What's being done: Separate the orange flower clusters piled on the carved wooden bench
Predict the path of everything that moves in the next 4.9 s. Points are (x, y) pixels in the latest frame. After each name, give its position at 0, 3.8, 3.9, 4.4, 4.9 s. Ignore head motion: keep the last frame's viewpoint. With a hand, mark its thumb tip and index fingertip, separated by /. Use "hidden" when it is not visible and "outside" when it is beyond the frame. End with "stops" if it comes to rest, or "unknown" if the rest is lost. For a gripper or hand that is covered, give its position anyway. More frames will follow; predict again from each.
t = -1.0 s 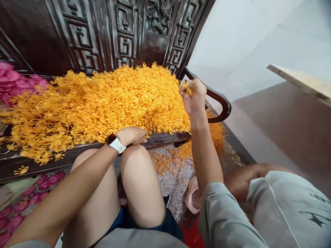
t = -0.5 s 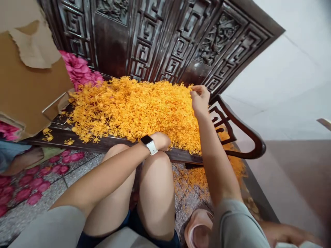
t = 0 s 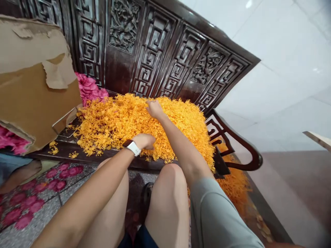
orange flower sprig: hidden (143, 112) (144, 112) (170, 115) (171, 121)
left hand: (153, 149)/(151, 146) (144, 110)/(143, 110) (148, 110)/(146, 109) (172, 116)/(168, 110) (166, 104)/(168, 107)
right hand: (148, 107)/(146, 103) (138, 203)/(140, 201) (145, 191)/(148, 193) (182, 124)/(182, 125) (182, 114)/(183, 117)

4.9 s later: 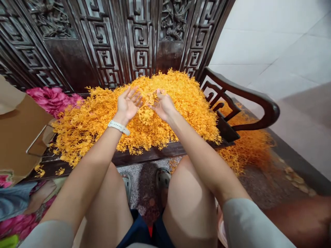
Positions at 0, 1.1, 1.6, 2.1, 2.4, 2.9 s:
orange flower sprig: (145, 102) (128, 95) (137, 89) (147, 82) (148, 83) (141, 84)
left hand: (130, 85)/(137, 88) (121, 83)/(119, 77) unknown
right hand: (153, 89)/(156, 93) (148, 93)/(152, 91) (143, 92)/(149, 93) (154, 89)/(156, 84) (153, 89)/(155, 85) (149, 89)/(151, 84)

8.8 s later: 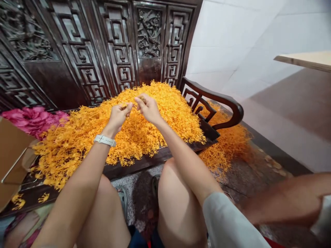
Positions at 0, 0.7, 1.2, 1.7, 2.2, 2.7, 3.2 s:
orange flower sprig: (131, 107) (124, 106) (122, 114) (126, 109) (130, 111) (126, 110) (97, 99)
left hand: (134, 103)/(131, 110) (123, 103)/(124, 101) (123, 113)/(126, 110) (129, 107)/(126, 104) (135, 111)/(131, 105) (134, 110)/(129, 108) (102, 92)/(102, 99)

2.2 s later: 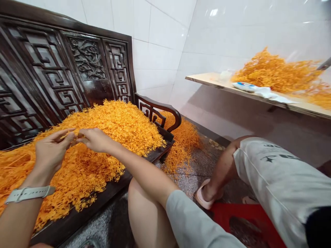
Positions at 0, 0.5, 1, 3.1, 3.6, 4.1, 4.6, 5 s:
orange flower sprig: (75, 135) (67, 136) (16, 132) hidden hidden hidden hidden hidden
orange flower sprig: hidden hidden hidden outside (67, 133) (46, 138) (29, 132) (59, 133)
left hand: (80, 135)/(75, 128) (79, 133)/(73, 132) (24, 122)/(27, 130) outside (68, 126)/(60, 128) (54, 130)/(40, 128) (45, 124)/(36, 122) (65, 126)/(49, 124)
right hand: (78, 139)/(81, 139) (71, 144)/(79, 143) (90, 115)/(93, 106) (93, 106)/(94, 104) (70, 134)/(73, 130) (41, 192)/(47, 191) (76, 111)/(79, 119) (59, 133)/(71, 138)

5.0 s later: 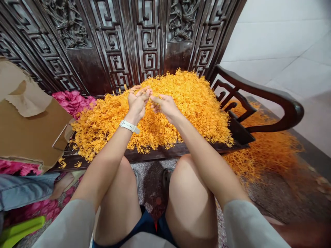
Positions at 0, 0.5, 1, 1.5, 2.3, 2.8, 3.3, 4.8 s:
orange flower sprig: (145, 95) (132, 94) (129, 93) (150, 99) (126, 94) (143, 96) (134, 95) (153, 103)
left hand: (149, 91)/(139, 86) (138, 93)/(131, 89) (133, 88)/(128, 88) (151, 92)/(144, 88) (133, 91)/(127, 90) (148, 97)/(137, 94) (141, 99)/(136, 95) (158, 101)/(154, 104)
right hand: (147, 95)/(151, 102) (124, 127)/(131, 131) (161, 90)/(158, 99) (150, 100)/(155, 103) (160, 82)/(149, 94) (154, 102)/(152, 105) (153, 93)/(145, 99) (174, 92)/(175, 96)

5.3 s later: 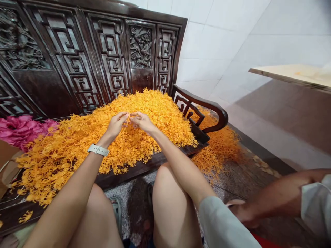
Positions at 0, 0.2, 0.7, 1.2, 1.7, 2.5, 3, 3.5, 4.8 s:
orange flower sprig: (128, 118) (131, 119) (128, 122) (114, 113) (130, 119) (97, 117) (129, 121) (122, 124) (122, 123)
left hand: (131, 115)/(130, 116) (134, 117)/(131, 118) (134, 120)/(129, 124) (113, 107)/(110, 112) (130, 114)/(121, 116) (105, 115)/(95, 115) (134, 123)/(124, 120) (123, 121)/(117, 116) (125, 115)/(116, 117)
right hand: (127, 119)/(131, 117) (127, 122)/(130, 117) (131, 117)/(131, 110) (140, 114)/(140, 110) (137, 122)/(134, 115) (128, 142)/(123, 144) (124, 128)/(128, 124) (125, 127)/(127, 129) (117, 128)/(122, 123)

